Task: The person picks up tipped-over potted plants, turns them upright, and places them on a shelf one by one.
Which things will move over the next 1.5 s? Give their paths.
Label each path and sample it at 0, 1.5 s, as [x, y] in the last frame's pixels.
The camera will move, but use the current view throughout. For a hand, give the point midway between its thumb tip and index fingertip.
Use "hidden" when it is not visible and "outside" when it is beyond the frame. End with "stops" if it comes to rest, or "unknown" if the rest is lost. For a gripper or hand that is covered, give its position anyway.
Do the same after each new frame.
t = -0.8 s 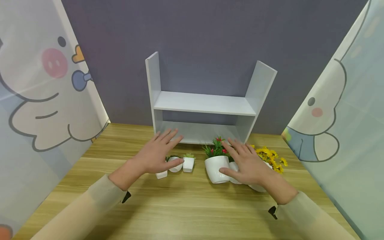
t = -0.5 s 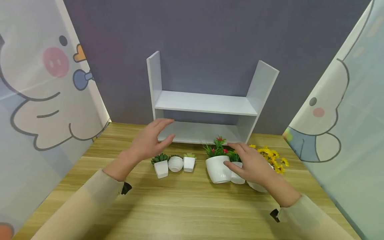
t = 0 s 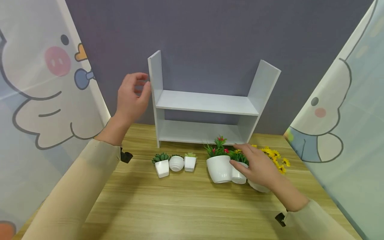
left hand: [144, 78] [152, 52]
right hand: [234, 157] [263, 168]

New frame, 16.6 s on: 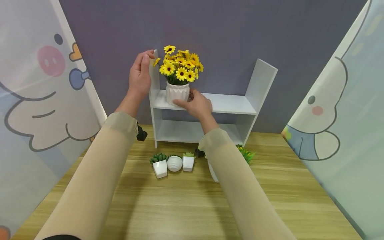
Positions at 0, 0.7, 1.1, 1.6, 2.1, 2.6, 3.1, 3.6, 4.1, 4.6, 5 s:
leafy yellow-flowered plant in small white pot: [245, 157] [245, 157] [245, 157] [245, 157] [245, 157] [245, 157] [245, 157] [245, 164] [246, 164] stops
right hand: [180, 94] [180, 94] [188, 94] [214, 115] [241, 141] [251, 165] [251, 174] [247, 171] [246, 172] [249, 173] [250, 174]

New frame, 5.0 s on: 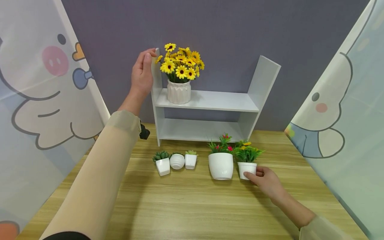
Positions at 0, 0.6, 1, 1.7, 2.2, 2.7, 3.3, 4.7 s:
leafy yellow-flowered plant in small white pot: [248, 162] [252, 159] [253, 159] [254, 158] [256, 158] [255, 158] [256, 156] [247, 128]
right hand: [252, 173] [257, 171] [257, 171] [258, 169] [255, 167] [255, 166] [257, 165] [247, 142]

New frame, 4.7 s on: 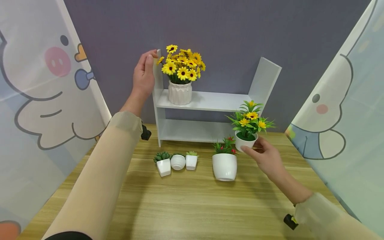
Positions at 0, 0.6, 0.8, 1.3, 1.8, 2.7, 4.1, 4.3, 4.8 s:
leafy yellow-flowered plant in small white pot: [248, 129] [241, 111] [236, 105] [230, 93] [222, 88] [216, 85] stops
right hand: [248, 143] [239, 125] [235, 119] [229, 108] [223, 101] [217, 98] [224, 98] [229, 104] [242, 137]

